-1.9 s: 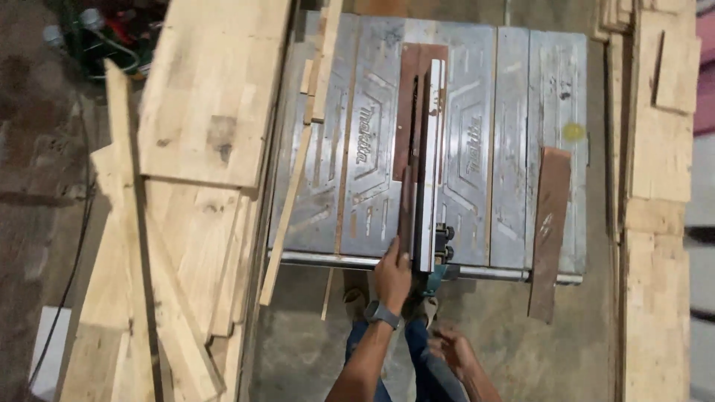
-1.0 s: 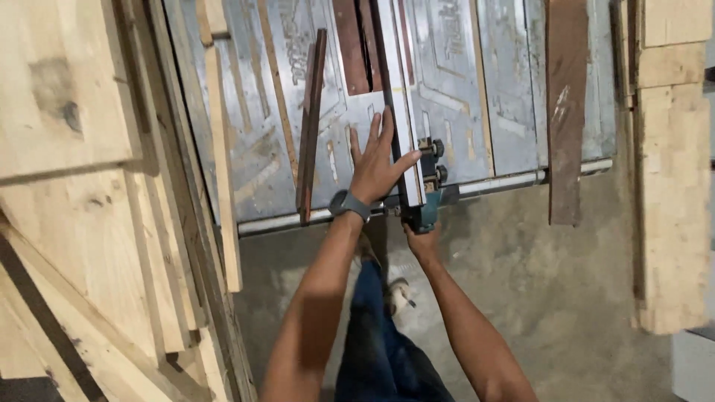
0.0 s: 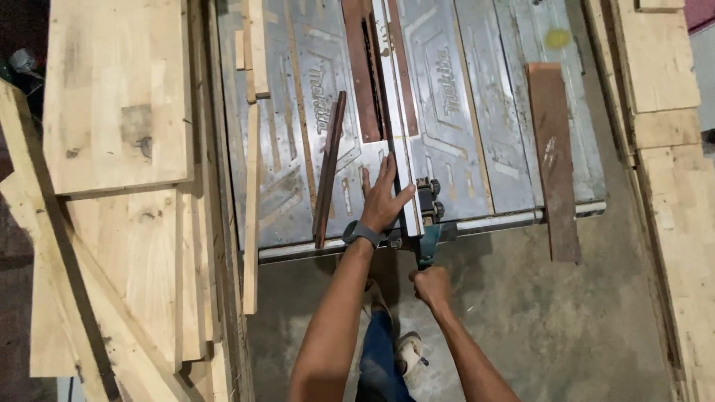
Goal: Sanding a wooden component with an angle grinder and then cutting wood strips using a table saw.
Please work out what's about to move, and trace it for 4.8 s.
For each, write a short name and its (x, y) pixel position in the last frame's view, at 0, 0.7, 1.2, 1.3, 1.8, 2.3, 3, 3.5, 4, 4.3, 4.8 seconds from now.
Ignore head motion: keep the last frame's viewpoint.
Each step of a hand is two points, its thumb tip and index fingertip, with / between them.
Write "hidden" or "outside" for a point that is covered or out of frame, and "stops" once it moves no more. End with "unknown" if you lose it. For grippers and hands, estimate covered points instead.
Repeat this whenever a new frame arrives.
thin dark brown wood strips: (331, 170) (330, 168) (381, 190) (386, 193) (391, 191) stops
left hand: (416, 186)/(394, 154) (380, 177)/(364, 160) (388, 205)/(376, 187) (391, 201)/(378, 181) (393, 199)/(381, 173) (414, 193)/(394, 163) (413, 190)/(390, 162) (416, 192)/(378, 161) (415, 192)/(382, 159) (413, 191)/(378, 160) (413, 191)/(377, 161)
right hand: (414, 277)/(414, 289) (411, 263)/(413, 276) (411, 265)/(410, 276) (411, 264)/(410, 275) (413, 261)/(414, 276) (413, 278)/(424, 283) (412, 262)/(413, 276) (412, 263)/(418, 282) (414, 274)/(427, 282) (416, 275)/(417, 286) (417, 274)/(419, 288)

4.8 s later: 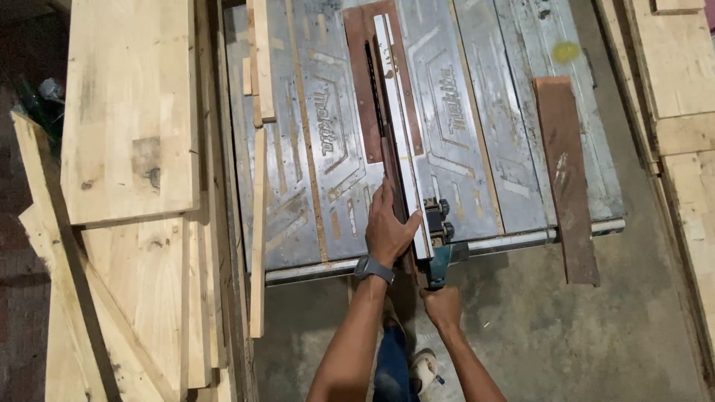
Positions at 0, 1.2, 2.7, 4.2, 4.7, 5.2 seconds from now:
left hand: (421, 211)/(384, 180) (417, 210)/(390, 178) (415, 209)/(399, 172) (400, 233)/(388, 207) (404, 264)/(393, 239) (406, 241)/(396, 216)
right hand: (429, 292)/(431, 307) (414, 281)/(425, 293) (411, 270)/(421, 285) (421, 274)/(406, 221) (428, 302)/(412, 252) (423, 272)/(412, 228)

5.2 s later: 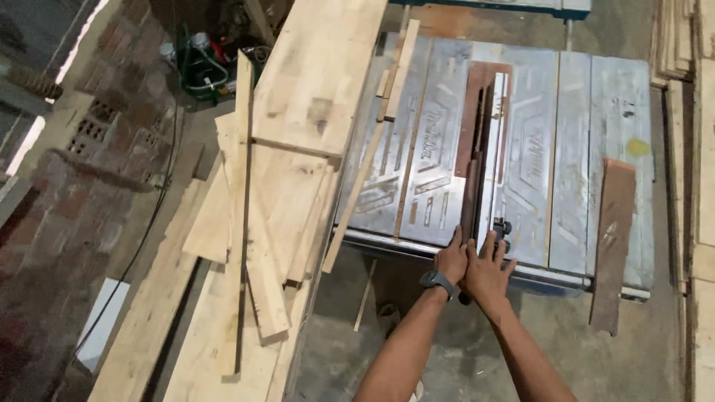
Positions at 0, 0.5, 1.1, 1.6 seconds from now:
thin dark brown wood strips: (468, 214) (445, 253) (423, 268) (423, 271)
left hand: (464, 245)/(460, 225) (428, 289)/(421, 280) (412, 307)/(407, 304) (412, 311)/(412, 310)
right hand: (465, 278)/(469, 239) (445, 339)/(452, 291) (430, 354)/(428, 344) (410, 337)/(415, 326)

